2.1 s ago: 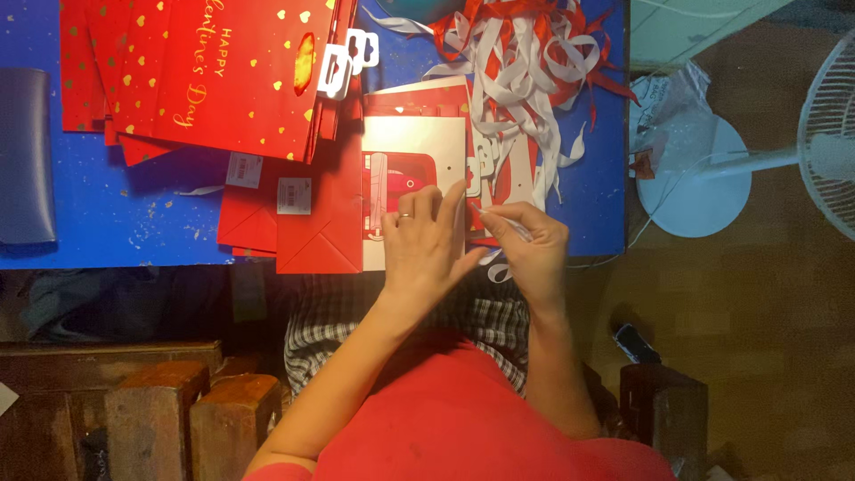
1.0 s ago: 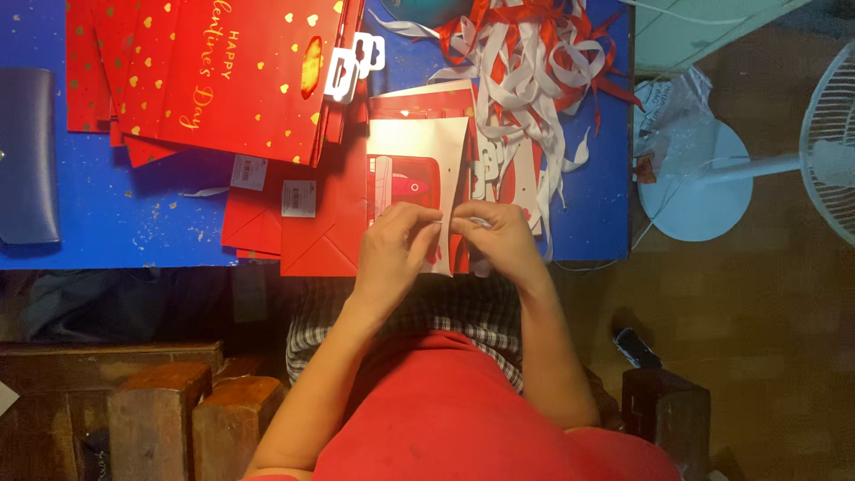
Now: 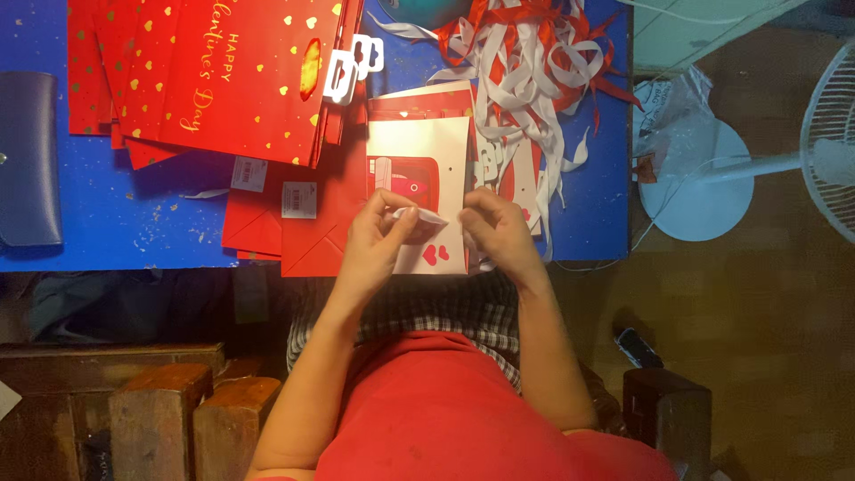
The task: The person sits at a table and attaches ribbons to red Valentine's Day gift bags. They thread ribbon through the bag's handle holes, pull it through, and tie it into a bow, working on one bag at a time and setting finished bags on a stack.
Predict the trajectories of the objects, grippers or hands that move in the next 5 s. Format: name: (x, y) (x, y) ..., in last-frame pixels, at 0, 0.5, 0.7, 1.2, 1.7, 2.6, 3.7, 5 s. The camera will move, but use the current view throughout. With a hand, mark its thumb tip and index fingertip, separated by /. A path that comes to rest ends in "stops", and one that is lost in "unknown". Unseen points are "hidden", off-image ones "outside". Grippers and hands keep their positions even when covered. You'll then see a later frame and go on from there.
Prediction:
white ribbon: (426, 215) (388, 215) (369, 227) (323, 256) (435, 239) (425, 250) (408, 209) (432, 214)
left hand: (414, 209)/(414, 208) (359, 211)/(355, 207) (341, 226)/(331, 223) (172, 279)/(194, 263) (427, 189)/(428, 174) (436, 183)/(428, 180) (382, 170)/(384, 164) (416, 216)/(409, 168)
right hand: (465, 211)/(458, 218) (458, 214)/(456, 215) (459, 212)/(456, 216) (457, 211)/(454, 209) (459, 218)/(466, 175) (452, 182)/(447, 170) (509, 169)/(503, 170) (428, 210)/(422, 182)

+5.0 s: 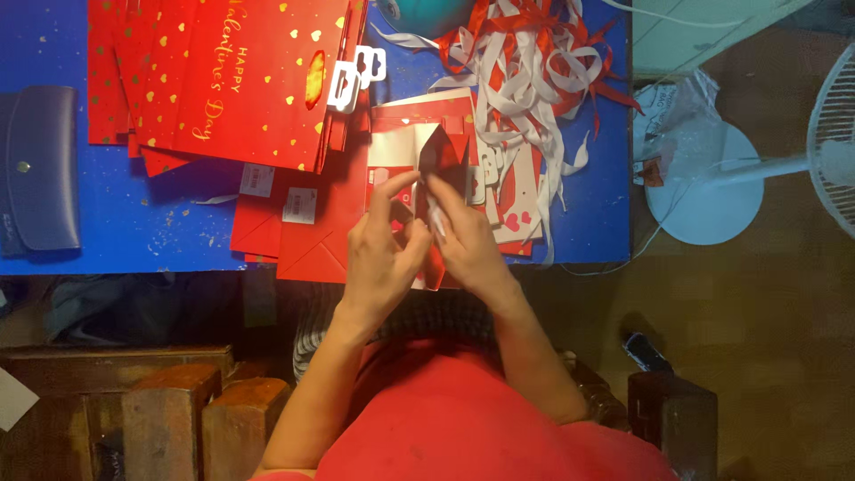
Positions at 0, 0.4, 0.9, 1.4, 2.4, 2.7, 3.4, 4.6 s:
white Packed with Love gift bag: (366, 210) (374, 219) (392, 253) (374, 179) (366, 183) stops
white ribbon: (436, 218) (425, 165) hidden hidden hidden hidden hidden hidden
white ribbon: hidden hidden hidden hidden (479, 272) (515, 242) (446, 217) (428, 223)
left hand: (419, 220)/(411, 173) (396, 229)/(385, 176) (457, 276)/(473, 239) (458, 225)/(457, 209) (459, 232)/(435, 186) (434, 221)/(426, 190) (426, 229)/(429, 218) (411, 209)/(414, 204)
right hand: (431, 214)/(426, 187) (485, 206)/(476, 178) (490, 229)/(475, 213) (467, 220)/(474, 219) (498, 254)/(492, 246) (531, 194)/(516, 185) (454, 223)/(453, 217) (449, 227)/(452, 221)

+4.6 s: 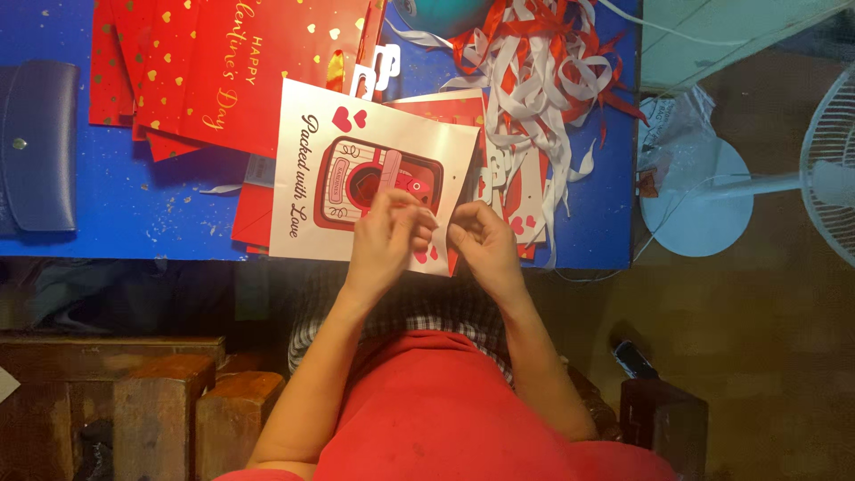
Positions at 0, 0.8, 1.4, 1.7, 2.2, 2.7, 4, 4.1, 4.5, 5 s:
white ribbon: (430, 222) (415, 205) (408, 209) (415, 217) (330, 300) (381, 245) (445, 311) (438, 313) stops
left hand: (414, 207)/(416, 202) (434, 230)/(431, 211) (415, 217)/(422, 210) (431, 237)/(434, 223) (258, 292)/(280, 268) (380, 225)/(393, 213) (448, 228)/(443, 186) (447, 235)/(438, 187) (457, 253)/(464, 231) (431, 234)/(438, 216)
right hand: (449, 227)/(453, 221) (450, 234)/(443, 226) (456, 239)/(447, 224) (455, 231)/(447, 223) (457, 220)/(453, 216) (468, 216)/(482, 180) (472, 245)/(489, 194) (469, 248)/(490, 192) (456, 266)/(476, 196) (433, 272)/(453, 212)

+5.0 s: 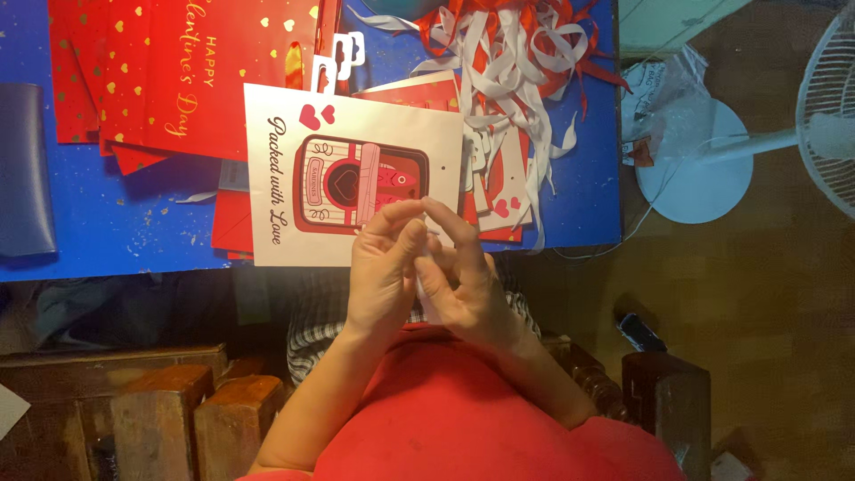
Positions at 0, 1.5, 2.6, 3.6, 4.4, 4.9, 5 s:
white ribbon: (429, 302) (445, 248) (439, 260) (442, 260) (446, 236) (452, 247) (448, 246)
left hand: (416, 226)/(423, 207) (447, 244)/(437, 238) (430, 239)/(433, 213) (431, 239)/(436, 229) (437, 233)/(438, 225) (439, 231)/(442, 224) (433, 226)/(435, 215)
right hand: (421, 264)/(435, 202) (458, 233)/(458, 231) (461, 218)/(455, 213) (451, 232)/(456, 218) (454, 227)/(460, 220) (467, 226)/(466, 227) (460, 224)/(460, 225)

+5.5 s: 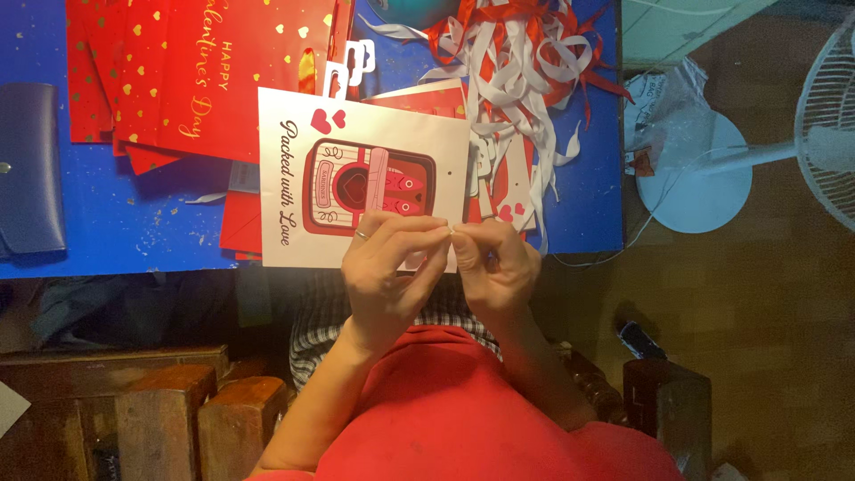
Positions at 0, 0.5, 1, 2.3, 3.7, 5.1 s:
white ribbon: (450, 249) (459, 270) (505, 247) (437, 238) (412, 230) (321, 239)
left hand: (446, 243)/(442, 230) (446, 236)/(446, 230) (456, 219)/(444, 198) (413, 227)/(417, 214) (424, 224)/(418, 213) (299, 230)/(300, 215)
right hand: (459, 237)/(464, 235) (467, 225)/(461, 223) (555, 201)/(540, 204) (439, 226)/(438, 221) (438, 224)/(440, 223) (445, 216)/(444, 215)

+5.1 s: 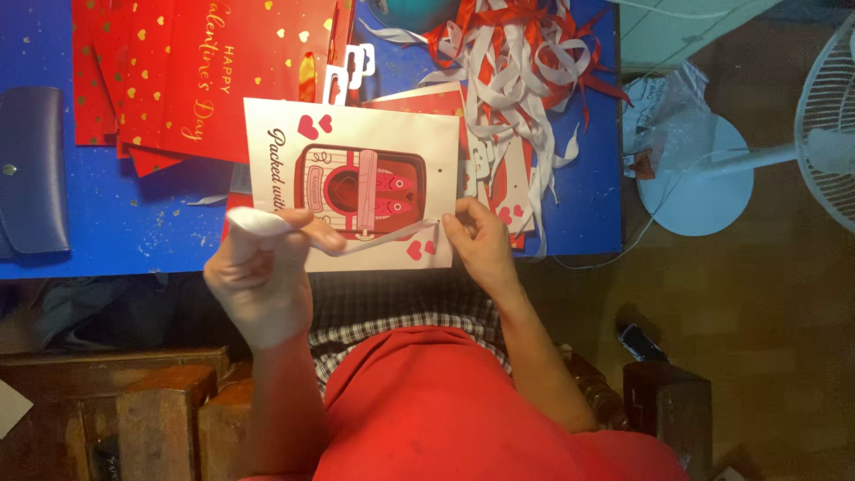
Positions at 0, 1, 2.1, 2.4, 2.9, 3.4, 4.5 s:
white Packed with Love gift bag: (351, 188) (363, 226) stops
white ribbon: (321, 240) (421, 269) (432, 262) (425, 261) (430, 259) (430, 256) (420, 266)
left hand: (299, 231)/(301, 217) (415, 208)/(414, 205) (420, 204)/(421, 214) (415, 189)/(414, 206) (424, 182)/(415, 202) (433, 182)/(422, 200) (418, 184)/(412, 170)
right hand: (446, 218)/(444, 217) (458, 225)/(479, 180) (443, 227)/(438, 197) (448, 213)/(434, 201) (445, 211)/(439, 194) stops

